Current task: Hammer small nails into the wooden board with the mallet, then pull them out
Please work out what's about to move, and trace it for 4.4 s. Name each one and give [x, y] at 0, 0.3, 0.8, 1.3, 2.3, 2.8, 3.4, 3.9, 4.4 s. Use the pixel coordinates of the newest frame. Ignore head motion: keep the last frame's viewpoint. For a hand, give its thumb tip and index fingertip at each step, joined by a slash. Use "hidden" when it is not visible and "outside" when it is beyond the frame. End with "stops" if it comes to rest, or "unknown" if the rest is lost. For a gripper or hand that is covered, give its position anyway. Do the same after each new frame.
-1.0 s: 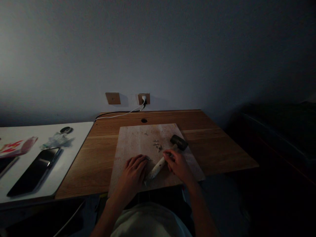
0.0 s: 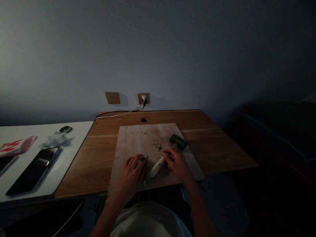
mallet with black head and pale handle: [165, 157] [165, 157] [165, 157] [165, 157] [186, 163] [183, 163] [187, 134] [182, 142] [180, 141]
left hand: [143, 167]/[148, 162] [144, 168]/[149, 160] [143, 167]/[148, 160] [142, 167]/[147, 160] [165, 128]/[168, 127] [166, 131]/[170, 129] [167, 132]/[170, 126] stops
right hand: [163, 154]/[161, 154] [163, 154]/[161, 154] [163, 154]/[161, 154] [163, 153]/[161, 154] [187, 170]/[188, 161] [188, 168]/[178, 171] [181, 140]/[183, 138] [178, 146]/[181, 141] [177, 147]/[180, 141]

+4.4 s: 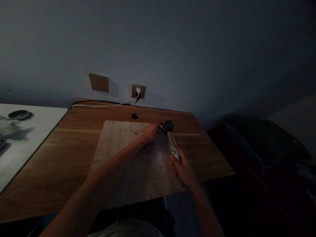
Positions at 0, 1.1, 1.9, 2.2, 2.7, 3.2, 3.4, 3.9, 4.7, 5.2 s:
left hand: [159, 134]/[163, 127] [159, 133]/[163, 127] [159, 133]/[163, 127] [158, 134]/[163, 128] [140, 135]/[141, 131] [138, 134]/[139, 130] [141, 132]/[142, 130] [151, 131]/[154, 132] [153, 133]/[156, 134] [152, 134]/[157, 135]

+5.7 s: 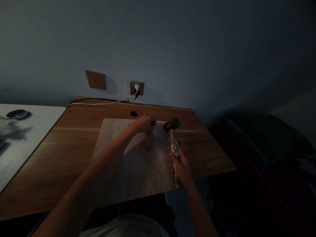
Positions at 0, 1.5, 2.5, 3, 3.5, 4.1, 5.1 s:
mallet with black head and pale handle: [174, 145] [174, 145] [166, 143] [164, 142] [171, 144] stops
left hand: [150, 126]/[153, 126] [151, 128]/[156, 128] [152, 129]/[157, 123] [152, 129]/[156, 124] [152, 129]/[156, 124] [145, 136]/[149, 136] [143, 128]/[148, 125]
right hand: [169, 151]/[169, 149] [170, 152]/[169, 147] [163, 150]/[164, 142] [161, 151]/[163, 142] [166, 151]/[167, 145] stops

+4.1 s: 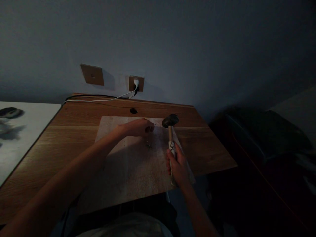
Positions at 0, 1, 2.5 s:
left hand: [145, 134]/[150, 134] [143, 125]/[148, 122] [147, 124]/[150, 124]

